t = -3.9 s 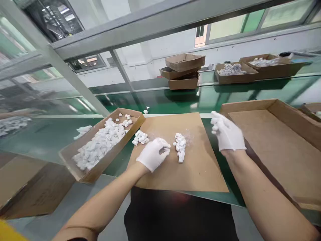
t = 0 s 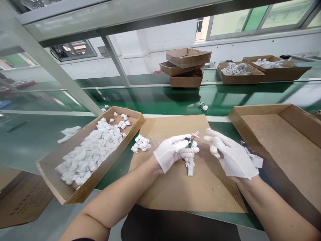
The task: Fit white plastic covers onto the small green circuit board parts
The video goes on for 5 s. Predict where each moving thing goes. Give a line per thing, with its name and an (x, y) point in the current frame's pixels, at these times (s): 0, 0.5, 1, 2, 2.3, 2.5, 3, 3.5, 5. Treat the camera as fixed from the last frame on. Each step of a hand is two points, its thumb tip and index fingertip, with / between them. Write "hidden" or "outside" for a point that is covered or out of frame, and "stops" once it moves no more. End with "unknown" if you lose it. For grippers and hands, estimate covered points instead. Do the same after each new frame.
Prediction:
small green circuit board part: (192, 140) (190, 140) (190, 140) (192, 147) (191, 146) (194, 150) (192, 153) (189, 152) (196, 156)
white plastic cover: hidden hidden hidden (193, 146) (193, 144) (197, 148) (194, 150) (191, 147) (200, 155)
left hand: (190, 140)/(194, 138) (190, 141)/(194, 135) (190, 140)/(195, 138) (197, 146)/(198, 149) unknown
right hand: (214, 134)/(207, 130) (219, 133)/(208, 136) (209, 140)/(204, 131) (193, 157)/(194, 134) (197, 153)/(192, 133) (197, 151)/(194, 134) (194, 154)/(196, 133) (187, 156)/(191, 134) (194, 157)/(188, 146)

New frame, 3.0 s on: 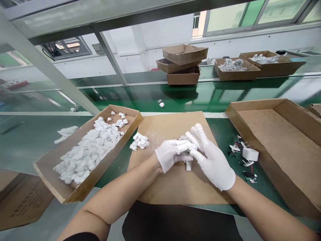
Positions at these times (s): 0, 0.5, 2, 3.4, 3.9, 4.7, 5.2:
small green circuit board part: (190, 148) (186, 147) (193, 151) (195, 148) (188, 149) (195, 142) (189, 141)
white plastic cover: (191, 145) (188, 142) (197, 150) (194, 145) (189, 144) (196, 143) (191, 144)
left hand: (193, 143)/(194, 152) (190, 140)/(194, 145) (196, 147)/(195, 158) (193, 141)/(197, 148) (195, 143)/(194, 146) (195, 145)/(200, 142) (193, 146)/(195, 133)
right hand: (192, 150)/(193, 128) (184, 152)/(188, 130) (191, 152)/(185, 142) (190, 158)/(190, 130) (182, 160)/(192, 128) (189, 151)/(200, 126) (189, 156)/(193, 130)

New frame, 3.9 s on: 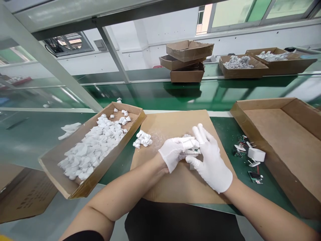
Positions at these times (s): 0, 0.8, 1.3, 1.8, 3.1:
small green circuit board part: (194, 149) (200, 141) (194, 140) (194, 147) (197, 148)
white plastic cover: (194, 143) (202, 143) (196, 143) (196, 149) (198, 146)
left hand: (201, 143)/(199, 146) (201, 144)/(206, 142) (200, 146)/(200, 132) (203, 148)/(203, 149) (200, 143)/(205, 144)
right hand: (187, 159)/(197, 127) (194, 150)/(206, 125) (194, 156)/(200, 129) (191, 154)/(190, 135) (197, 147)/(196, 131)

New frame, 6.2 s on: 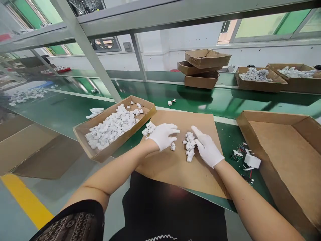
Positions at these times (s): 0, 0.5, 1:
white plastic cover: (173, 146) (177, 141) (181, 133)
left hand: (175, 138)/(179, 136) (179, 143)/(177, 143) (187, 129)/(183, 137)
right hand: (197, 139)/(190, 126) (192, 135)/(186, 134) (195, 136)/(191, 133)

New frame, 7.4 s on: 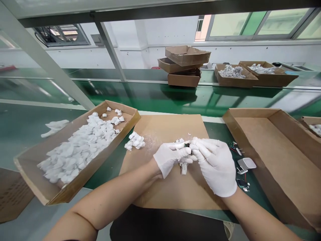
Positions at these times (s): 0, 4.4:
small green circuit board part: (188, 145) (183, 158)

